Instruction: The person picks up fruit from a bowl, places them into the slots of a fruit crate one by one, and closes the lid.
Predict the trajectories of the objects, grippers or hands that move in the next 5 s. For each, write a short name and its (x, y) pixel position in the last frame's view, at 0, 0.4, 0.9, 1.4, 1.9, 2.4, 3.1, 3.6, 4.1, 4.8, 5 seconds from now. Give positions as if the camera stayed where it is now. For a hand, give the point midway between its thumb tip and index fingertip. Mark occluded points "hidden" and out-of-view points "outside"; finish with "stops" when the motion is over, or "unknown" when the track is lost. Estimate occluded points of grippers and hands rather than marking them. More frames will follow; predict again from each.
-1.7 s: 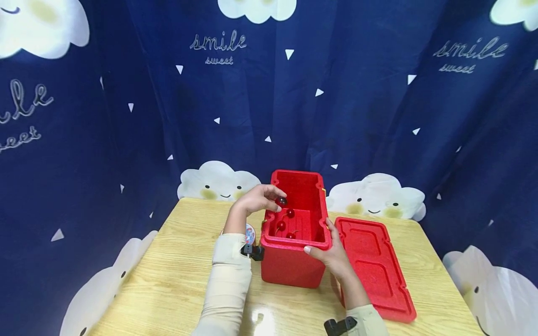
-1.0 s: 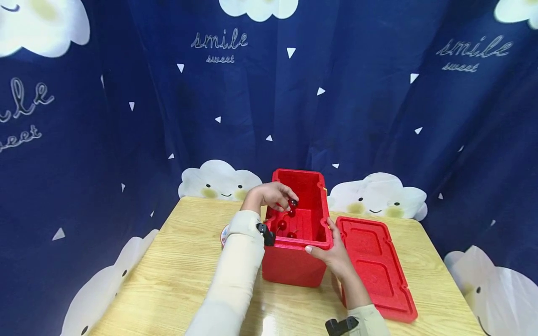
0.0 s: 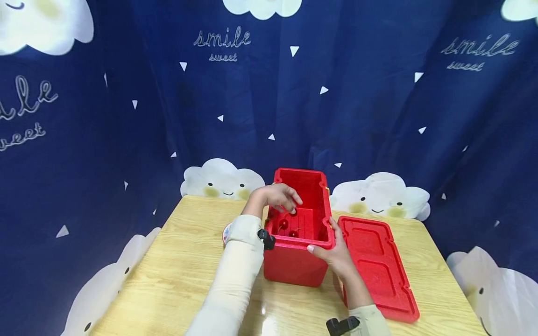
bright red cherry: (235, 234) (235, 234) (235, 234) (235, 234) (235, 234) (235, 231) (236, 229) (241, 227) (249, 228) stops
left hand: (298, 209) (286, 206) (268, 205) (254, 215) (246, 225) (245, 224) (247, 225) (250, 226) stops

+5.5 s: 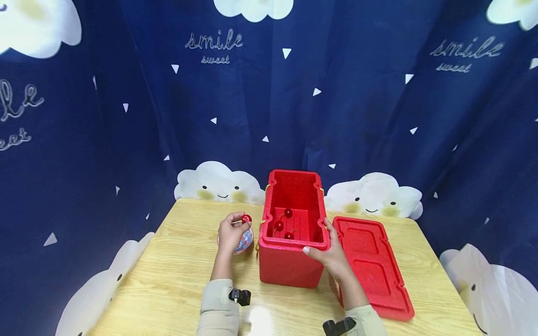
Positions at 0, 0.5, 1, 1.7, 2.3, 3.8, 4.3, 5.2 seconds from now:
bright red cherry: (246, 219) (249, 210) (257, 198) (271, 186) (285, 189) hidden (302, 229) (302, 229)
left hand: (250, 218) (253, 210) (260, 198) (275, 187) (290, 191) (296, 210) (295, 213) (289, 223)
right hand: (318, 232) (318, 232) (317, 233) (317, 232) (318, 232) (318, 232) (319, 234) (336, 243)

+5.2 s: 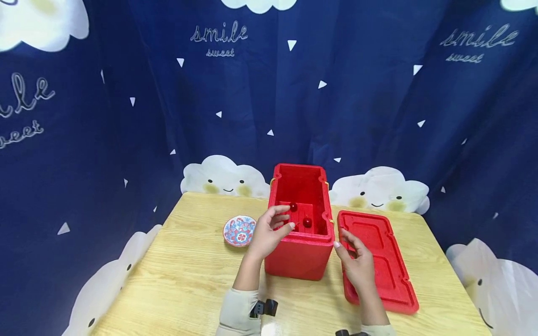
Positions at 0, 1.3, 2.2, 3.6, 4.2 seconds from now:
left hand: (294, 216) (329, 259) (353, 279) (358, 283) (356, 279)
right hand: (341, 236) (385, 253) (409, 271) (407, 277) (402, 279)

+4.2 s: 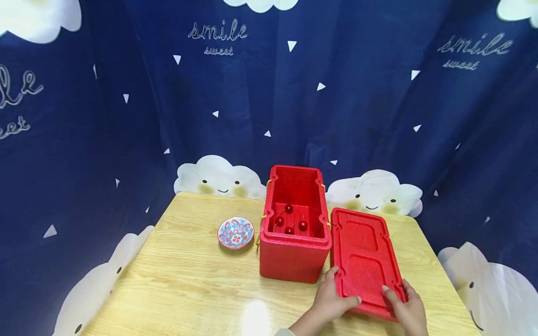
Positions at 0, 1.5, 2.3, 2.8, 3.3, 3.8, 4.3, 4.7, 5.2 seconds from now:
red foam crate lid: (366, 257) (375, 245) (368, 225) (348, 215) (326, 205) (306, 202) (306, 196) (309, 174) (307, 158)
left hand: (352, 282) (348, 268) (338, 252) (321, 239) (297, 230) (279, 224) (278, 219) (279, 197) (275, 181)
right hand: (397, 282) (417, 277) (406, 258) (386, 245) (360, 237) (338, 231) (341, 222) (340, 204) (336, 189)

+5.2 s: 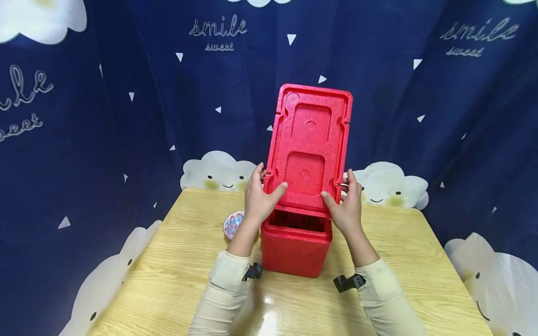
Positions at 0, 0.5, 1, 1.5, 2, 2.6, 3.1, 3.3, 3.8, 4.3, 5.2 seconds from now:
red foam crate lid: (308, 151) (309, 144) (309, 141) (308, 143) (309, 143) (309, 149) (309, 150) (311, 151) (311, 160) (308, 169) (306, 172)
left hand: (277, 174) (278, 167) (277, 163) (274, 160) (274, 160) (273, 159) (268, 160) (267, 160) (266, 162) (266, 164) (273, 171)
right hand: (338, 182) (335, 174) (339, 171) (342, 166) (345, 164) (349, 162) (351, 165) (351, 166) (352, 167) (352, 169) (344, 178)

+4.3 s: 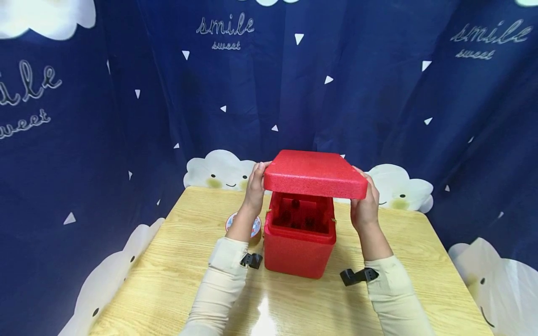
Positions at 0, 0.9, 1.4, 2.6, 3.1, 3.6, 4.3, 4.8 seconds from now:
red foam crate lid: (314, 170) (312, 173) (307, 177) (306, 187) (305, 191) stops
left hand: (271, 164) (278, 171) (277, 177) (281, 190) (282, 194) (284, 196) (283, 192) (284, 197)
right hand: (358, 171) (350, 180) (342, 186) (332, 197) (332, 202) stops

